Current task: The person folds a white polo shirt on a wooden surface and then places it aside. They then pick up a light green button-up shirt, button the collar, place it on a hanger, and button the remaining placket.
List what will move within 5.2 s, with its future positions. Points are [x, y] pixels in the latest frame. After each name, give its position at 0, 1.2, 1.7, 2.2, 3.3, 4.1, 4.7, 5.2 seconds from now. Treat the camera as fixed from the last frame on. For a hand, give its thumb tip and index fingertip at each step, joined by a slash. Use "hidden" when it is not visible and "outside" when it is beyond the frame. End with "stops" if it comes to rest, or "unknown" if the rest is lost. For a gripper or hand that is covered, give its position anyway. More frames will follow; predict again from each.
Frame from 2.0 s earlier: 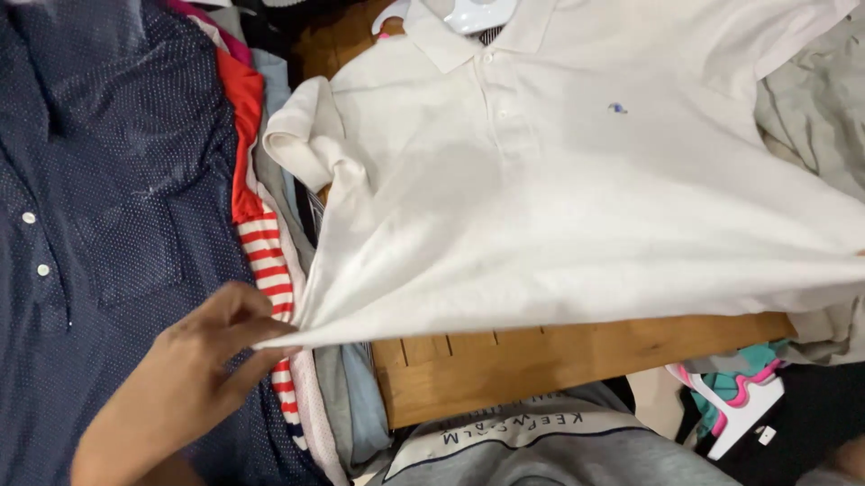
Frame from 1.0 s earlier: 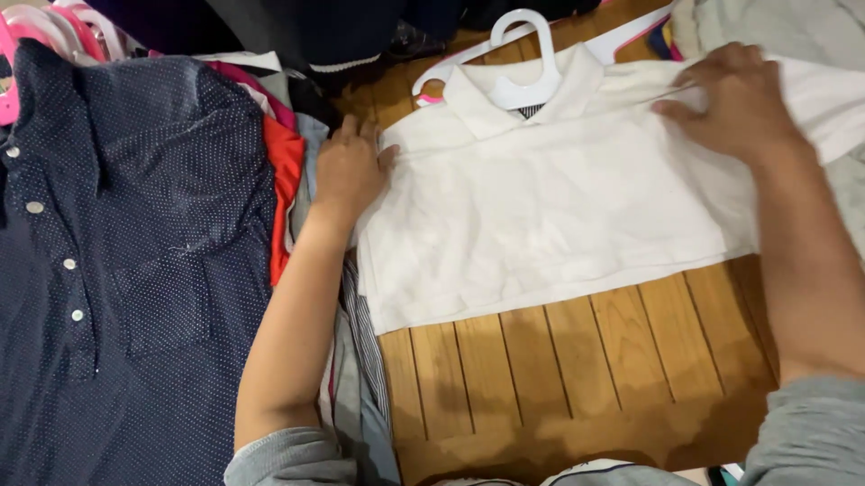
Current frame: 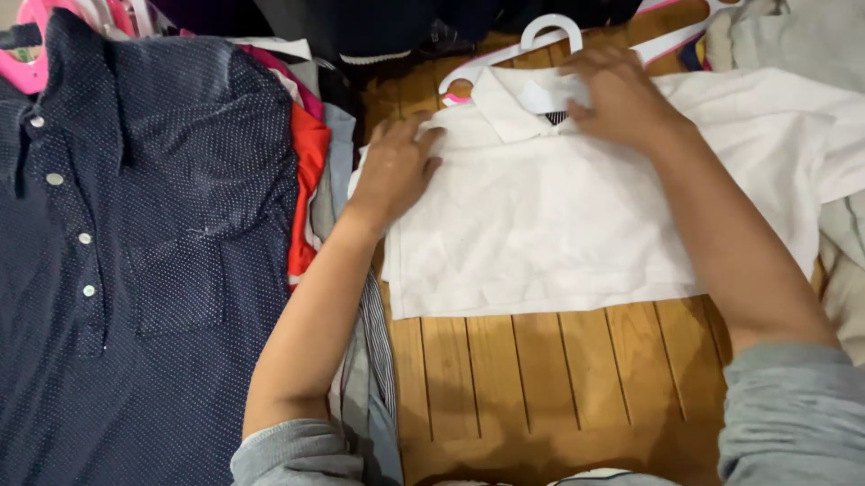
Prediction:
white polo shirt: [568, 203] [567, 214] [591, 204] [593, 212] [564, 214] [238, 341] [75, 349] [131, 221]
plain white plastic hanger: [554, 89] [595, 87] [595, 87] [605, 105] [588, 83] [62, 174] outside outside
left hand: [443, 160]/[443, 132] [433, 170]/[398, 163] [424, 159]/[405, 144] [426, 146]/[407, 151] [387, 140]/[374, 130] outside outside outside
right hand: [575, 110]/[563, 76] [618, 114]/[669, 87] [708, 165]/[746, 93] [725, 164]/[748, 108] [736, 191]/[750, 135] [481, 206]/[464, 97] [176, 236]/[163, 168] [173, 107]/[192, 58]

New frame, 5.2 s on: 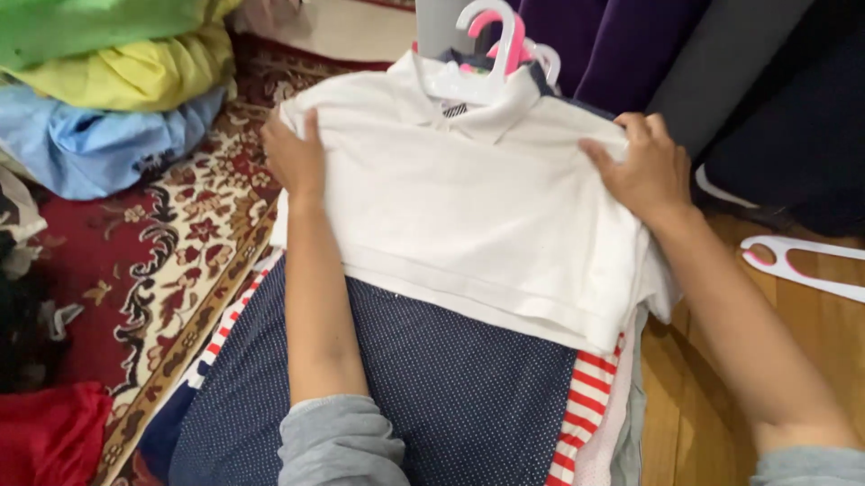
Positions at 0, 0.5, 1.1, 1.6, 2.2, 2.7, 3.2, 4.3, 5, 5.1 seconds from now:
white polo shirt: [459, 203] [449, 202] [474, 201] [481, 206] [507, 248] [509, 277] [491, 386] [470, 347] [450, 286] [450, 291]
left hand: [314, 117]/[278, 114] [242, 135]/[230, 137] [286, 146]/[282, 160] [289, 209]/[272, 216] [295, 265]/[275, 262] [281, 290]/[275, 285] [87, 330]/[78, 350] [458, 233]/[430, 194] [534, 189]/[521, 151] [604, 221]/[597, 175]
right hand: [584, 149]/[618, 126] [659, 176]/[664, 176] [679, 237]/[676, 221] [554, 319]/[547, 304] [574, 429]/[553, 371] [602, 412]/[587, 412] outside [563, 326]/[574, 293] [647, 210]/[675, 189] [663, 231]/[680, 216]

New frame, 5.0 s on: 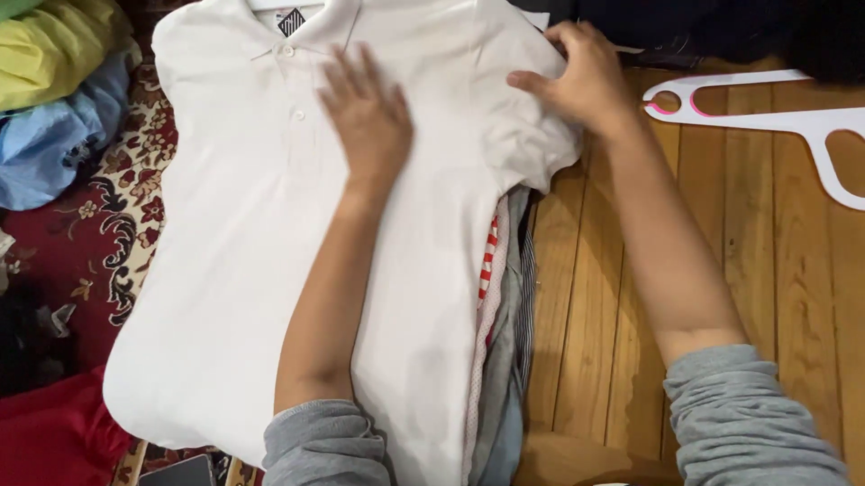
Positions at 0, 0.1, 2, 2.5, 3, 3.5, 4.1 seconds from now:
white polo shirt: [318, 216] [322, 220] [299, 241] [292, 241] [287, 252] [292, 253] [285, 258]
left hand: [393, 86]/[361, 46] [465, 105]/[437, 54] [383, 89]/[354, 59] [405, 90]/[368, 76] [392, 64]/[374, 60] [459, 189]/[438, 147] [458, 202]/[447, 162]
right hand: [508, 81]/[540, 46] [531, 101]/[556, 77] unknown

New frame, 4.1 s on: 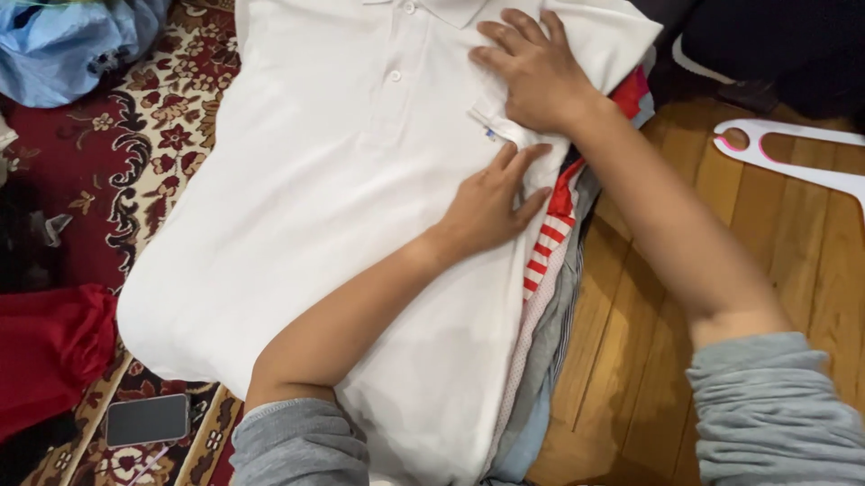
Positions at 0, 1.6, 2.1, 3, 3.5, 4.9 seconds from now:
white polo shirt: [358, 209] hidden [418, 168] stops
left hand: [548, 192]/[546, 150] [584, 229]/[609, 201] [527, 126]/[521, 84] [456, 84]/[416, 38] [694, 140]/[678, 79] outside

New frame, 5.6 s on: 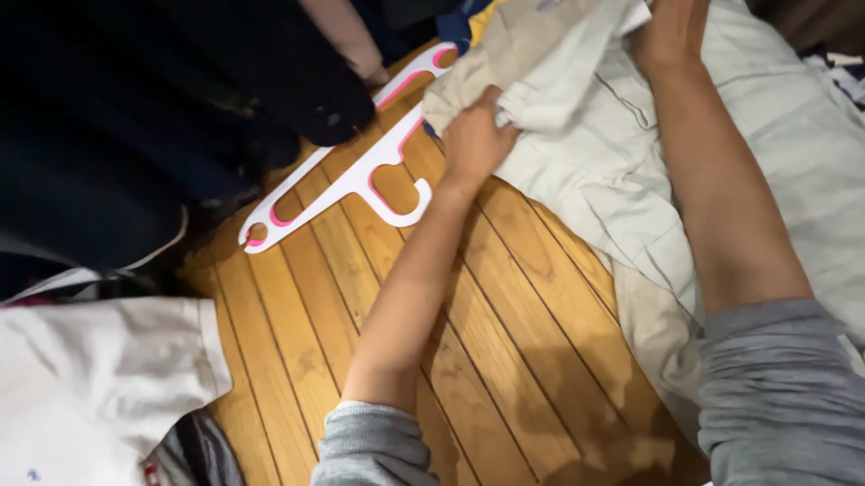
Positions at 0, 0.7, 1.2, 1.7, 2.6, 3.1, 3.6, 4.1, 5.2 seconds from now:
light green button-up shirt: [649, 169] [597, 319] outside [337, 448] outside [451, 365] [372, 460] outside [300, 425]
left hand: [519, 124]/[504, 100] [422, 326]/[419, 316] outside/[173, 452] [160, 300]/[136, 310] [234, 363]/[236, 352] [221, 349]/[232, 339] [315, 345]/[302, 320] outside [312, 283]/[307, 290]

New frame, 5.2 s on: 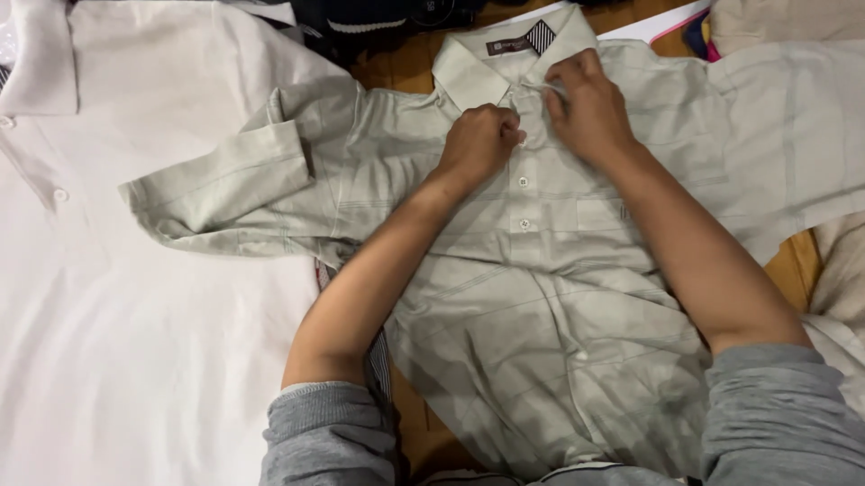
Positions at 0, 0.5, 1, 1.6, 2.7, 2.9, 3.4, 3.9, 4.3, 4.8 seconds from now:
left hand: [522, 133]/[512, 139] [517, 115]/[514, 113] [520, 130]/[516, 117] [521, 126]/[532, 111] [530, 153]/[504, 156] [528, 153]/[505, 154] [516, 148]/[510, 151] [516, 139]/[512, 137] [504, 154]/[513, 144] [545, 150]/[527, 155]
right hand: [548, 91]/[549, 80] [520, 125]/[527, 120] [516, 132]/[523, 128] [533, 115]/[530, 110] [527, 159]/[536, 153] [529, 159]/[535, 151] [532, 158]/[537, 150] [536, 143]/[524, 138] [540, 140]/[536, 113] [569, 108]/[572, 94]

